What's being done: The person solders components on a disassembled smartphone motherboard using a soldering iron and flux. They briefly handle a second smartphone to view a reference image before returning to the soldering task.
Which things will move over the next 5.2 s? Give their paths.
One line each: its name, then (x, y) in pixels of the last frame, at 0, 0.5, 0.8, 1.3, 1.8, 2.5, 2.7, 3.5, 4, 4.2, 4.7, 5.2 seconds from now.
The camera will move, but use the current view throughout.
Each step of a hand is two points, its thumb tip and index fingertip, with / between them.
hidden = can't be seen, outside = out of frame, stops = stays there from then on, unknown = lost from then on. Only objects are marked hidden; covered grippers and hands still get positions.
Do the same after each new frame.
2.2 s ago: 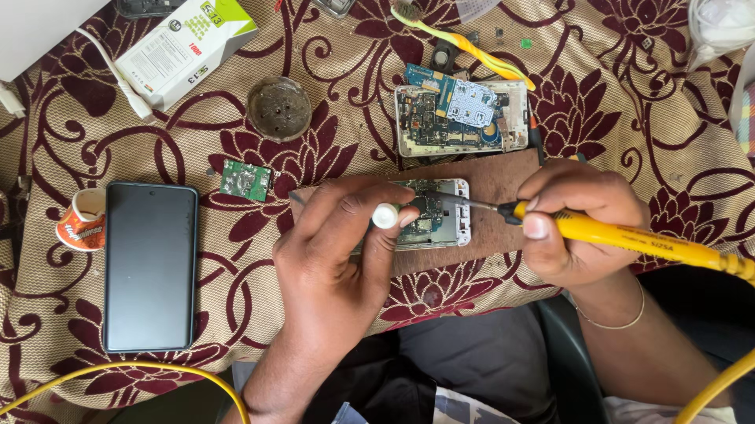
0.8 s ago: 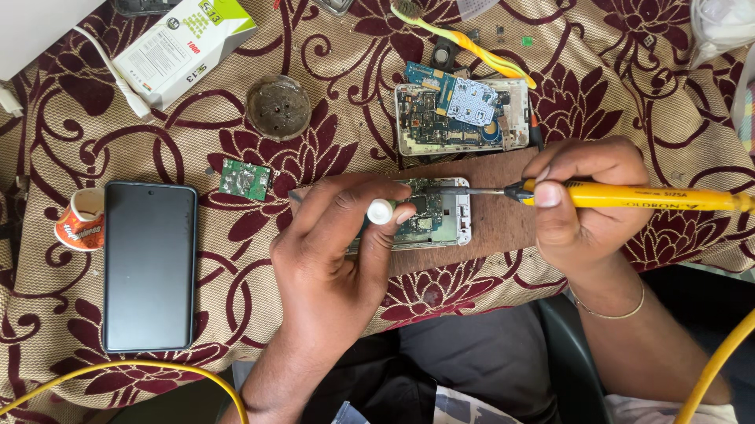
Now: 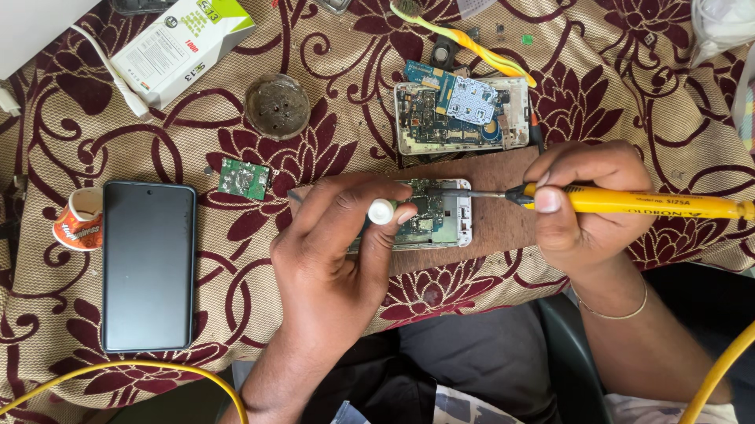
green and white screwdriver: (385, 210) (386, 209) (389, 210) (392, 210) (389, 209) (389, 208) (384, 205) (378, 202) (376, 199) (377, 198) (380, 198) (368, 189)
left hand: (404, 204)/(399, 193) (403, 203)/(399, 191) (407, 204)/(404, 192) (413, 206)/(408, 194) (413, 206)/(406, 198) (410, 207)/(404, 193) (407, 206)/(398, 193) (396, 204)/(389, 191) (399, 201)/(390, 191) (399, 202)/(389, 190) (401, 201)/(392, 188) (388, 191)/(375, 182)
right hand: (543, 189)/(566, 174) (547, 187)/(567, 173) (546, 187)/(569, 173) (552, 184)/(572, 169) (548, 186)/(570, 171) (546, 185)/(570, 170) (551, 178)/(569, 164) (555, 181)/(567, 167) (556, 182)/(572, 168) (554, 182)/(571, 165) (558, 184)/(575, 167) (547, 183)/(557, 173)

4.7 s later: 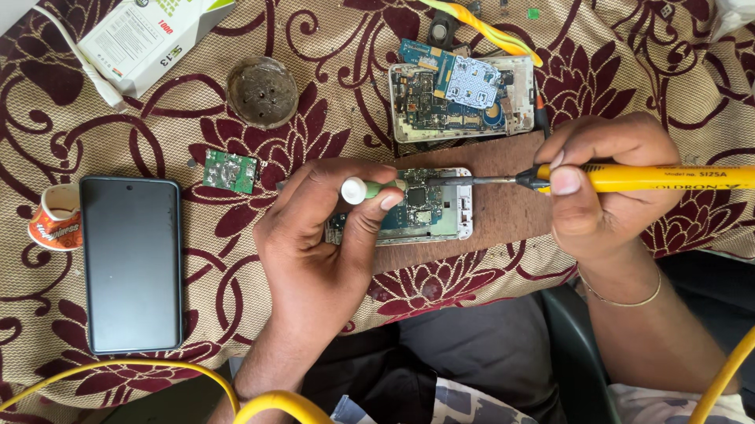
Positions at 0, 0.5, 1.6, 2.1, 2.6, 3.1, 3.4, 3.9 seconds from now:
yellow soldering iron: (624, 178) (618, 180) (614, 196) (574, 184) (553, 182) (614, 188) (616, 186) (611, 178)
green and white screwdriver: (370, 188) (358, 179) (370, 194) (350, 192) (325, 184) (379, 202) stops
left hand: (394, 191)/(383, 178) (379, 181)/(365, 171) (388, 191)/(378, 183) (367, 191)/(359, 174) (349, 183)/(335, 180) (389, 202)/(380, 188) (391, 207)/(383, 193) (392, 209)/(384, 195)
right hand: (562, 170)/(581, 152) (550, 170)/(562, 158) (538, 181)/(549, 169) (507, 178)/(525, 172) (497, 189)/(506, 179) (539, 181)/(537, 177) (540, 178)/(541, 173) (538, 171)/(539, 167)

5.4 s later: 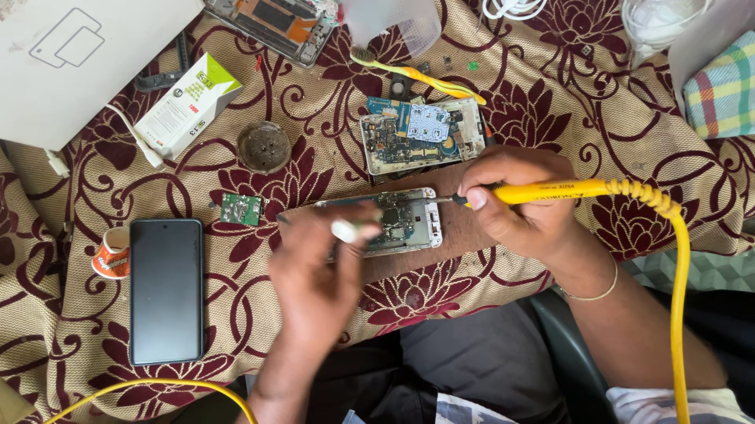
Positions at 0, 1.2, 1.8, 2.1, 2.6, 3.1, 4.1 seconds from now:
yellow soldering iron: (533, 192) (535, 199) (536, 199) (535, 195) (542, 203) (526, 200) (510, 191)
green and white screwdriver: (357, 232) (333, 216) (337, 219) (316, 210) (249, 229) stops
black smartphone: (166, 291) (166, 291) (166, 291) (166, 291) (159, 281) (168, 363) outside
left hand: (366, 225)/(369, 219) (346, 217)/(335, 209) (349, 219)/(337, 214) (328, 212)/(294, 190) (206, 307)/(107, 294) (167, 354)/(153, 339) outside
right hand: (471, 190)/(471, 191) (469, 191)/(472, 191) (470, 192)/(475, 189) (467, 188)/(472, 186) (470, 193)/(475, 191) (466, 194)/(469, 192) (455, 191)/(464, 191)

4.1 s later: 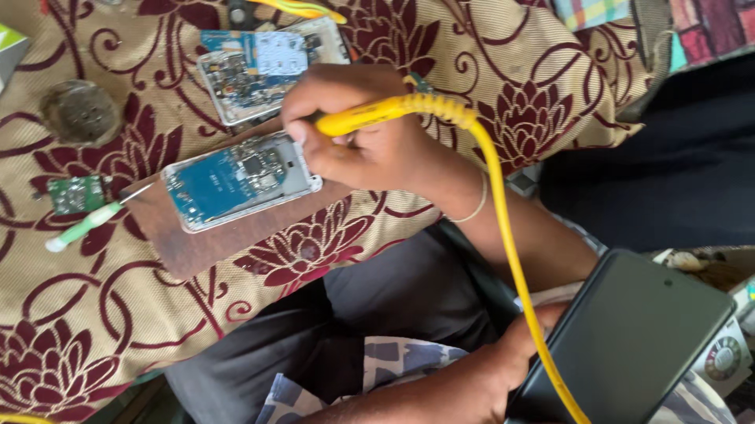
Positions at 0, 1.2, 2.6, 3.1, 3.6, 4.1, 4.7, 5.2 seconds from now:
yellow soldering iron: (357, 118) (349, 118) (348, 121) (345, 124) (356, 134) (363, 142) (364, 144) (359, 153)
green and white screwdriver: (92, 221) (92, 221) (92, 221) (92, 221) (92, 221) (88, 246) (53, 275) (93, 253)
black smartphone: (625, 351) (666, 290) (660, 270) (730, 293) hidden hidden hidden hidden
left hand: outside/(581, 319) (609, 381)/(619, 235) (650, 385)/(619, 235) (736, 381)/(688, 283) (510, 401)/(531, 372) (39, 289)/outside outside (69, 272)/outside
right hand: (293, 130)/(301, 128) (294, 138)/(300, 130) (293, 140)/(302, 130) (295, 140)/(298, 133) (283, 148)/(295, 143) (286, 149)/(303, 143) (292, 150)/(305, 145) (285, 154)/(299, 147)

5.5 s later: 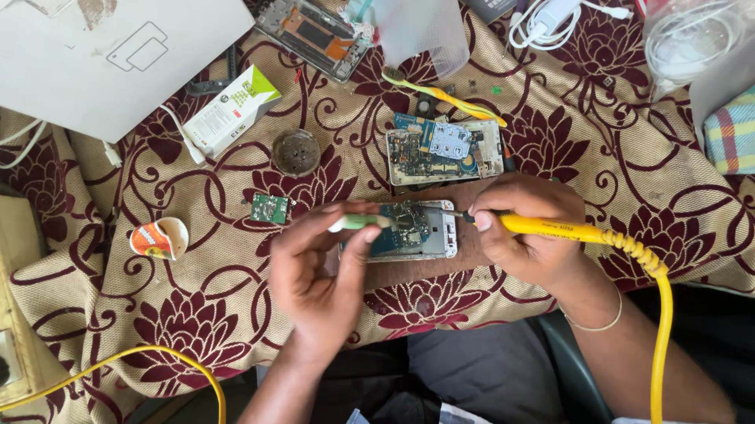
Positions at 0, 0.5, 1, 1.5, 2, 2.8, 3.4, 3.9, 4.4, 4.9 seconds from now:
yellow soldering iron: (538, 227) (536, 222) (544, 215) (549, 205) (548, 206) (547, 207) (543, 210) (544, 213) (556, 200) (560, 189)
green and white screwdriver: (360, 221) (370, 219) (368, 219) (365, 219) (364, 220) (362, 219) (362, 218) (362, 215) (353, 206) (350, 205)
left hand: (369, 237)/(333, 215) (376, 225)/(349, 216) (373, 225)/(343, 216) (371, 227)/(340, 219) (370, 227)/(339, 218) (369, 226)/(337, 215) (371, 225)/(342, 215) (377, 222)/(349, 213) (359, 212)/(326, 196) (355, 207)/(319, 191)
right hand: (475, 208)/(482, 208) (477, 205)/(485, 205) (486, 200)/(490, 203) (493, 195)/(495, 198) (492, 196)/(493, 199) (489, 198)/(492, 201) (484, 199)/(487, 200) (484, 199)/(487, 200) (495, 192)/(496, 195) (509, 178)/(508, 188)

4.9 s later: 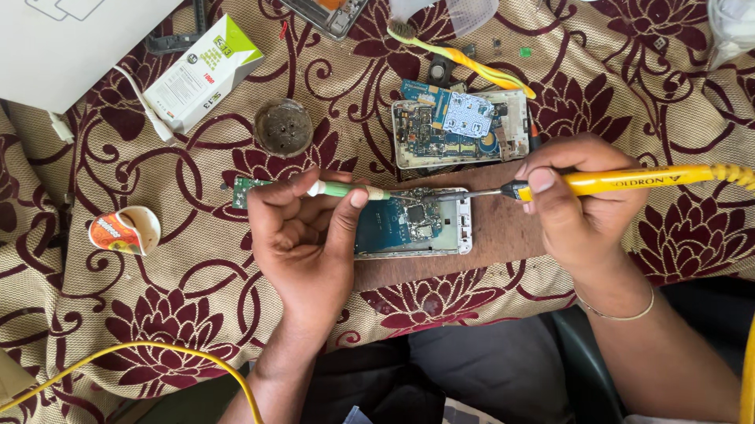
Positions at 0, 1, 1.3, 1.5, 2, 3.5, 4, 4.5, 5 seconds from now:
yellow soldering iron: (604, 183) (603, 186) (596, 194) (599, 198) (604, 199) (586, 223) stops
right hand: (543, 168)/(538, 177) (543, 175)/(539, 179) (533, 178)/(534, 181) (535, 180)/(535, 183) (537, 186)/(539, 184) (521, 198)/(523, 195) (521, 192)/(526, 189) stops

